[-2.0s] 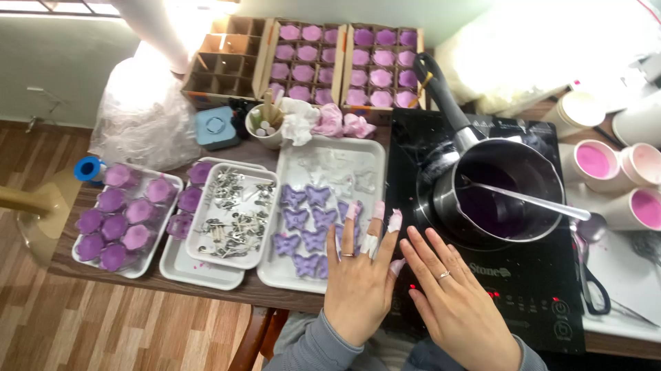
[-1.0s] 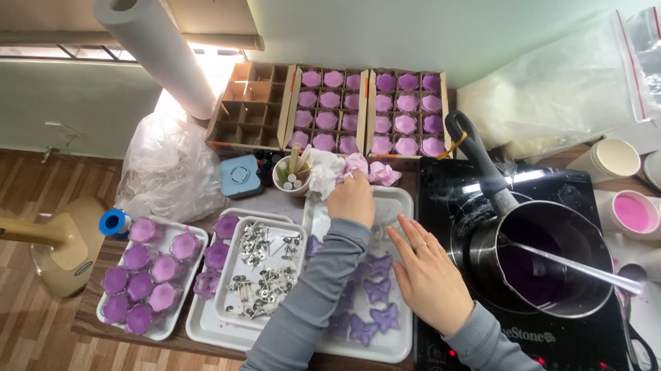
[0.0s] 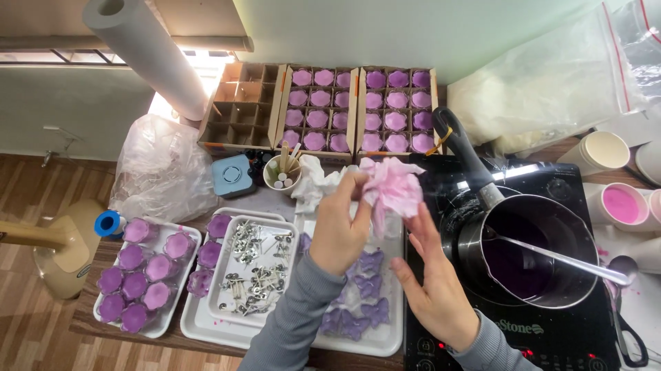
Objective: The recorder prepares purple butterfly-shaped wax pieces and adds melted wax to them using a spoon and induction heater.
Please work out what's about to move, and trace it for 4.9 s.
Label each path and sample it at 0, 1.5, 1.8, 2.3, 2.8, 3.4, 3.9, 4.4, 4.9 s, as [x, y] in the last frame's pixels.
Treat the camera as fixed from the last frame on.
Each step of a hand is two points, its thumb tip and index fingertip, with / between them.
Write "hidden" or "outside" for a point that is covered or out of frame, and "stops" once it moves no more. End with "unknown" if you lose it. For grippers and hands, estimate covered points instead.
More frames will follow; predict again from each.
large pink-stained tissue: [391, 189] outside [603, 348] [565, 321] [586, 200] [575, 212] [562, 182] [580, 211] [567, 201]
left hand: [370, 195]/[368, 179] outside outside outside/[495, 357] outside/[475, 357] outside/[473, 357] outside/[468, 355] outside/[464, 350] outside/[464, 345]
right hand: [394, 259]/[423, 203] outside [644, 341]/[630, 325] [556, 302]/[595, 276] [558, 238]/[571, 193] [553, 259]/[554, 208] [547, 211]/[547, 172] [554, 253]/[556, 208] [543, 250]/[544, 205]

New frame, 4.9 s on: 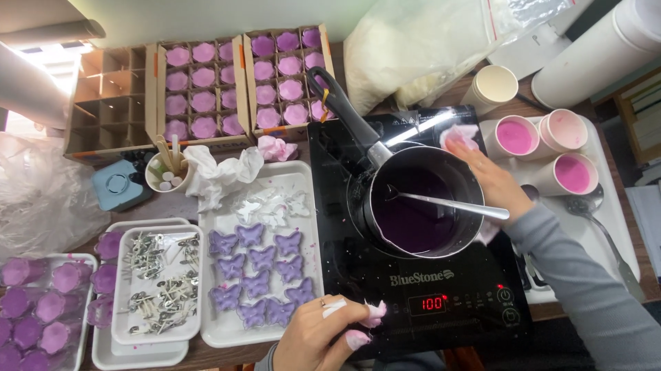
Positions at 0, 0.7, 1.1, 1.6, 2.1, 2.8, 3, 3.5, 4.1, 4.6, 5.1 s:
large pink-stained tissue: [460, 141] [425, 307] [349, 273] [345, 252] [383, 302] [534, 259] [556, 235] [460, 290] [444, 313] [488, 156] [487, 215]
left hand: [371, 338]/[374, 308] [341, 318]/[347, 299] [328, 312]/[334, 300] [313, 291]/[317, 276] [317, 291]/[321, 275] [329, 294]/[334, 277] [347, 303]/[350, 282] [458, 355]/[448, 318] [393, 307]/[372, 278] [379, 310]/[369, 290] [359, 306]/[354, 290]
right hand: [454, 192]/[446, 148] [435, 305]/[429, 262] [347, 281]/[352, 225] [348, 254]/[316, 231] [398, 303]/[377, 322] [540, 261]/[535, 270] [579, 232]/[556, 237] [510, 291]/[511, 290] [468, 319]/[454, 303] [500, 162]/[496, 146] [493, 225]/[469, 205]

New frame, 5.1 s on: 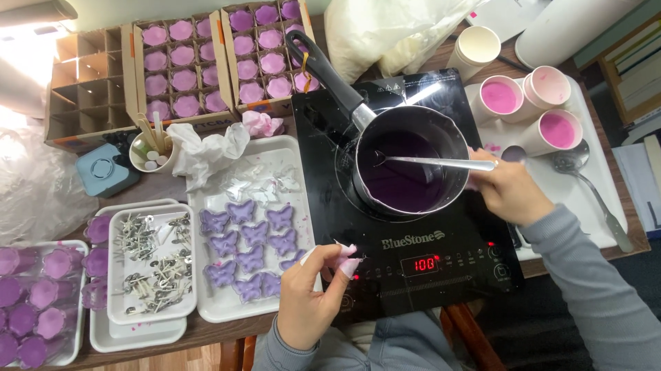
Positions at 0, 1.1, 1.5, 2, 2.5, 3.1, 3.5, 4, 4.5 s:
large pink-stained tissue: [475, 173] [424, 257] [492, 222] [496, 206] [476, 174] [496, 249] [371, 257] [274, 132] [291, 124]
left hand: [353, 262]/[347, 249] [343, 255]/[338, 241] [339, 255]/[334, 242] [340, 258]/[334, 243] [342, 257]/[337, 243] [375, 274]/[371, 250] [357, 267]/[357, 245] [260, 156]/[262, 135] [281, 134]/[280, 128]
right hand: [481, 183]/[457, 165] [446, 262]/[424, 268] [513, 235]/[492, 226] [507, 225]/[495, 206] [478, 184]/[467, 173] [486, 247]/[493, 227] [388, 278]/[382, 257] [360, 287]/[337, 266] [361, 247]/[332, 216]

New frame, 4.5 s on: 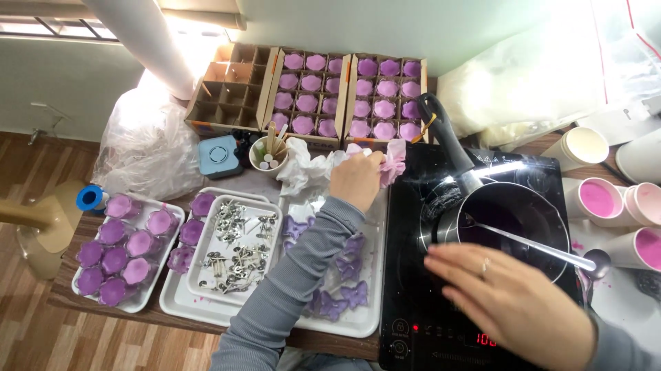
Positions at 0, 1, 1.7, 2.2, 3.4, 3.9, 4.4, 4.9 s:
small pink-stained tissue: [356, 150] [365, 157] [367, 138] [363, 126] [440, 296] [426, 292] [531, 322] [504, 347]
left hand: [381, 167]/[380, 162] [353, 150]/[356, 145] [355, 140]/[355, 127] [348, 136]/[345, 121] [404, 281]/[408, 260] [408, 278]/[409, 262] [419, 286]/[420, 267] [428, 292]/[429, 274]
right hand: [451, 298]/[430, 259] [391, 177]/[385, 170] [389, 181]/[379, 169] [379, 165]/[389, 137] [458, 322]/[469, 299] [432, 320]/[423, 295] [544, 324]/[540, 301] outside/[497, 337]

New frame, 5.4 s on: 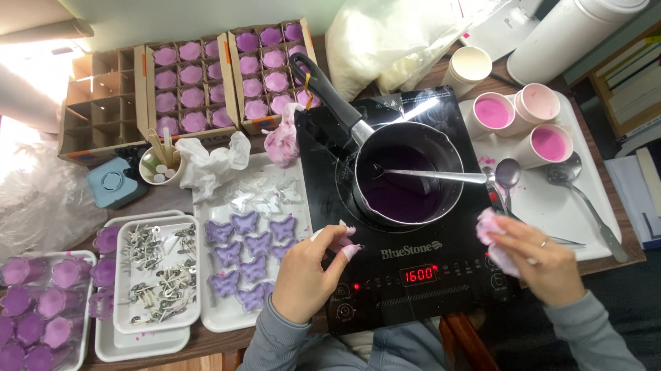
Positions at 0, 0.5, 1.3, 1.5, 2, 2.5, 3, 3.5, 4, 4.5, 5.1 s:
small pink-stained tissue: [496, 239] [414, 284] [492, 223] [489, 226] [468, 205] [434, 101] [475, 188] [409, 253] [349, 234] [335, 175] [351, 140]
left hand: [353, 248]/[349, 232] [350, 251]/[346, 234] [373, 315]/[387, 300] [365, 318]/[374, 306] [372, 277]/[377, 254] [369, 266]/[370, 243] [336, 254]/[337, 232] [366, 276]/[365, 259] [347, 260]/[342, 232] [322, 183]/[332, 158] [337, 143]/[352, 133]
right hand: [500, 250]/[492, 236] [422, 291]/[411, 280] [494, 221]/[492, 211] [490, 227]/[487, 215] [464, 192]/[458, 181] [446, 115]/[428, 98] [481, 184]/[464, 166] [426, 267]/[401, 251] [373, 265]/[357, 237] [371, 287]/[353, 267] [369, 292]/[353, 276]

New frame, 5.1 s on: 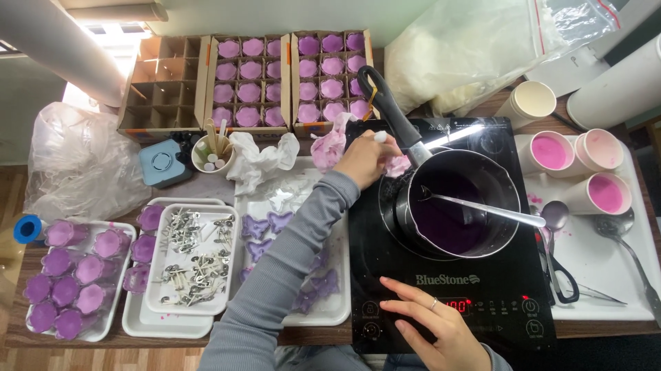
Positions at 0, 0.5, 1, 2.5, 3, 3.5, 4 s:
small pink-stained tissue: [396, 163] [378, 202] [381, 215] [395, 279] [444, 290] [484, 268] [403, 286]
left hand: [381, 164]/[398, 156] [361, 204]/[380, 201] [373, 220]/[380, 215] [383, 290]/[390, 274] [434, 328]/[446, 289] [428, 318]/[428, 297] [384, 295]/[382, 282]
right hand: [397, 325]/[383, 305] [396, 327]/[384, 308] [393, 325]/[381, 308] [399, 319]/[392, 288] [453, 300]/[458, 293] [494, 259]/[496, 240] [415, 289]/[411, 269]

